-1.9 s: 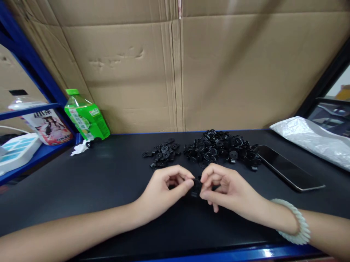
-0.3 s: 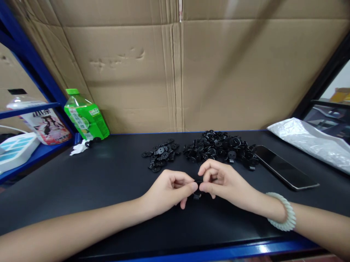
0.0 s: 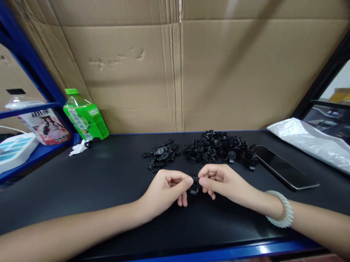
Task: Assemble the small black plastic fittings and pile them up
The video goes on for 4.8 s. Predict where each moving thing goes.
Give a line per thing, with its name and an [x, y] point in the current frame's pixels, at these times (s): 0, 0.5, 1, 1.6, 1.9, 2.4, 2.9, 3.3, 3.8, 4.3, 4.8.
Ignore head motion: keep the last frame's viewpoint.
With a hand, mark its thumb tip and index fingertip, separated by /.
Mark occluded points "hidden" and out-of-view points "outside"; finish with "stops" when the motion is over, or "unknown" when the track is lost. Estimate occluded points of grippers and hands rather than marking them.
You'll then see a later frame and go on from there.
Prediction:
small black plastic fitting: [195, 186] [195, 187] [177, 168] hidden hidden hidden hidden hidden hidden hidden hidden
small black plastic fitting: hidden hidden hidden [212, 159] [212, 161] [201, 186] [196, 185] [196, 185] [193, 185] [162, 153] hidden
left hand: [196, 180]/[194, 194] [197, 182]/[198, 194] [181, 164]/[184, 164] [184, 178]/[193, 175] [192, 192]/[202, 186] [198, 187]/[197, 179] [194, 185]/[192, 177] [194, 183]/[192, 179] [192, 176]/[193, 176] [170, 152]/[173, 148] [192, 186]/[201, 181]
right hand: [197, 181]/[200, 185] [198, 184]/[202, 187] [199, 184]/[197, 192] [214, 162]/[213, 157] [214, 160]/[213, 156] [204, 181]/[204, 180] [197, 184]/[200, 181] [197, 186]/[201, 187] [198, 185]/[203, 189] [207, 174]/[209, 175] [209, 158]/[210, 162]

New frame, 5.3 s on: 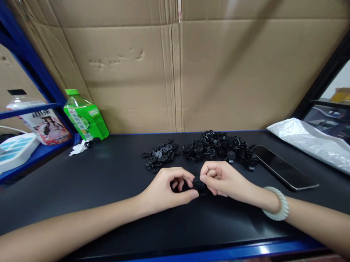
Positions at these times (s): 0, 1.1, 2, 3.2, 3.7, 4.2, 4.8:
small black plastic fitting: [199, 185] [195, 186] [194, 185] [195, 185] [164, 149] hidden hidden
left hand: [197, 192]/[196, 186] [194, 179]/[189, 188] [193, 177]/[188, 187] [194, 177]/[190, 186] [167, 146]/[165, 151] [179, 165]/[183, 159] [189, 170]/[189, 166]
right hand: [199, 177]/[204, 183] [195, 180]/[200, 186] [194, 180]/[199, 186] [195, 179]/[200, 184] [199, 185]/[200, 194] [204, 176]/[192, 167] [204, 167]/[204, 163]

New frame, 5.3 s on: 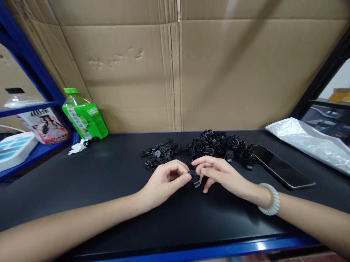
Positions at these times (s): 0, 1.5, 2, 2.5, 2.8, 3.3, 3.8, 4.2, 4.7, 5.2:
small black plastic fitting: [195, 178] [193, 179] [161, 149] hidden hidden hidden hidden hidden hidden hidden
small black plastic fitting: hidden hidden hidden hidden [195, 166] [195, 169] [194, 178] [195, 181] [191, 180] [161, 149]
left hand: [191, 177]/[188, 183] [192, 175]/[191, 177] [165, 149]/[168, 144] [186, 184]/[194, 181] [185, 176]/[190, 173] [193, 174]/[193, 175] [193, 175]/[191, 183] [195, 178]/[192, 185] [189, 175]/[189, 174] [165, 150]/[169, 147]
right hand: [199, 170]/[193, 166] [193, 178]/[194, 180] [200, 180]/[193, 181] [203, 169]/[194, 163] [204, 166]/[198, 159] [200, 165]/[199, 172] [195, 174]/[197, 174] [195, 178]/[197, 181] [193, 185]/[194, 185] [195, 183]/[196, 193]

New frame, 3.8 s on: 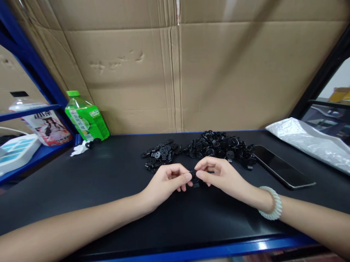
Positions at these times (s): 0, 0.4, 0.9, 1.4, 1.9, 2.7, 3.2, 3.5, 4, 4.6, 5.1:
small black plastic fitting: [195, 178] [196, 181] [192, 181] [162, 151] hidden hidden hidden hidden hidden hidden hidden
small black plastic fitting: hidden hidden hidden hidden [211, 154] [198, 177] [195, 181] [195, 181] [159, 146] hidden hidden
small black plastic fitting: hidden hidden hidden hidden hidden hidden hidden hidden hidden [208, 156] [199, 177]
left hand: [194, 175]/[192, 183] [195, 179]/[193, 186] [190, 176]/[189, 175] [165, 151]/[169, 148] [186, 184]/[193, 182] [196, 182]/[197, 178] [194, 180]/[194, 182] [194, 178]/[195, 180] [159, 141]/[161, 143] [189, 186]/[196, 186] [195, 176]/[198, 181]
right hand: [195, 174]/[198, 175] [195, 179]/[198, 181] [193, 185]/[195, 186] [196, 184]/[197, 193] [216, 157]/[211, 156] [199, 172]/[203, 178] [193, 178]/[196, 182] [193, 179]/[200, 182] [199, 174]/[205, 188] [210, 155]/[208, 155] [202, 172]/[204, 178]

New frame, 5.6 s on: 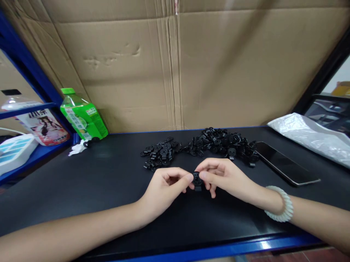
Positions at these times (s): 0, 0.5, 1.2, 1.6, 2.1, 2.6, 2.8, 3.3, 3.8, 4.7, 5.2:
small black plastic fitting: hidden hidden hidden hidden hidden hidden hidden [203, 156] [197, 177] [196, 182] [161, 146]
left hand: [193, 177]/[195, 187] [194, 179]/[196, 189] [195, 182]/[198, 188] [194, 181]/[197, 190] [194, 181]/[198, 176] [158, 141]/[160, 136] [175, 159]/[181, 154] [187, 178]/[195, 170] [198, 183]/[197, 176] [196, 180]/[196, 184] [161, 142]/[163, 144]
right hand: [197, 176]/[198, 178] [199, 180]/[203, 186] [199, 184]/[204, 188] [197, 185]/[203, 188] [197, 181]/[203, 187] [203, 177]/[197, 180] [208, 167]/[199, 162] [209, 160]/[202, 154] [201, 175]/[198, 169] [198, 176]/[197, 181] [205, 166]/[193, 152]

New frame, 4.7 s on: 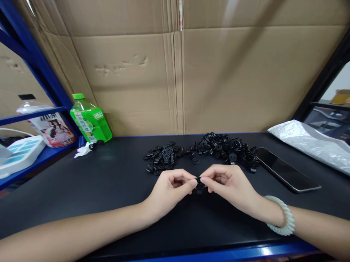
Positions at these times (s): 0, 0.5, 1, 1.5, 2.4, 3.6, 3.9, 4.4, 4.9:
small black plastic fitting: [199, 185] [165, 150] hidden hidden hidden hidden hidden hidden hidden
small black plastic fitting: [195, 159] [195, 159] [199, 161] [198, 184] [195, 182] hidden hidden hidden hidden
small black plastic fitting: [185, 152] [185, 152] [185, 152] [185, 152] [185, 152] [190, 154] [197, 174] stops
left hand: [199, 183]/[199, 188] [165, 146]/[167, 148] [193, 195]/[206, 191] [197, 187]/[199, 177] [194, 179]/[192, 174] [192, 169]/[193, 161] [195, 174]/[196, 173] [192, 177]/[195, 174] [194, 191]/[204, 192]
right hand: [200, 179]/[200, 184] [207, 170]/[195, 156] [201, 162]/[197, 159] [198, 182]/[198, 179] [196, 181]/[196, 182] [212, 180]/[201, 185] [221, 179]/[220, 183] [201, 173]/[202, 186] [203, 175]/[206, 187]

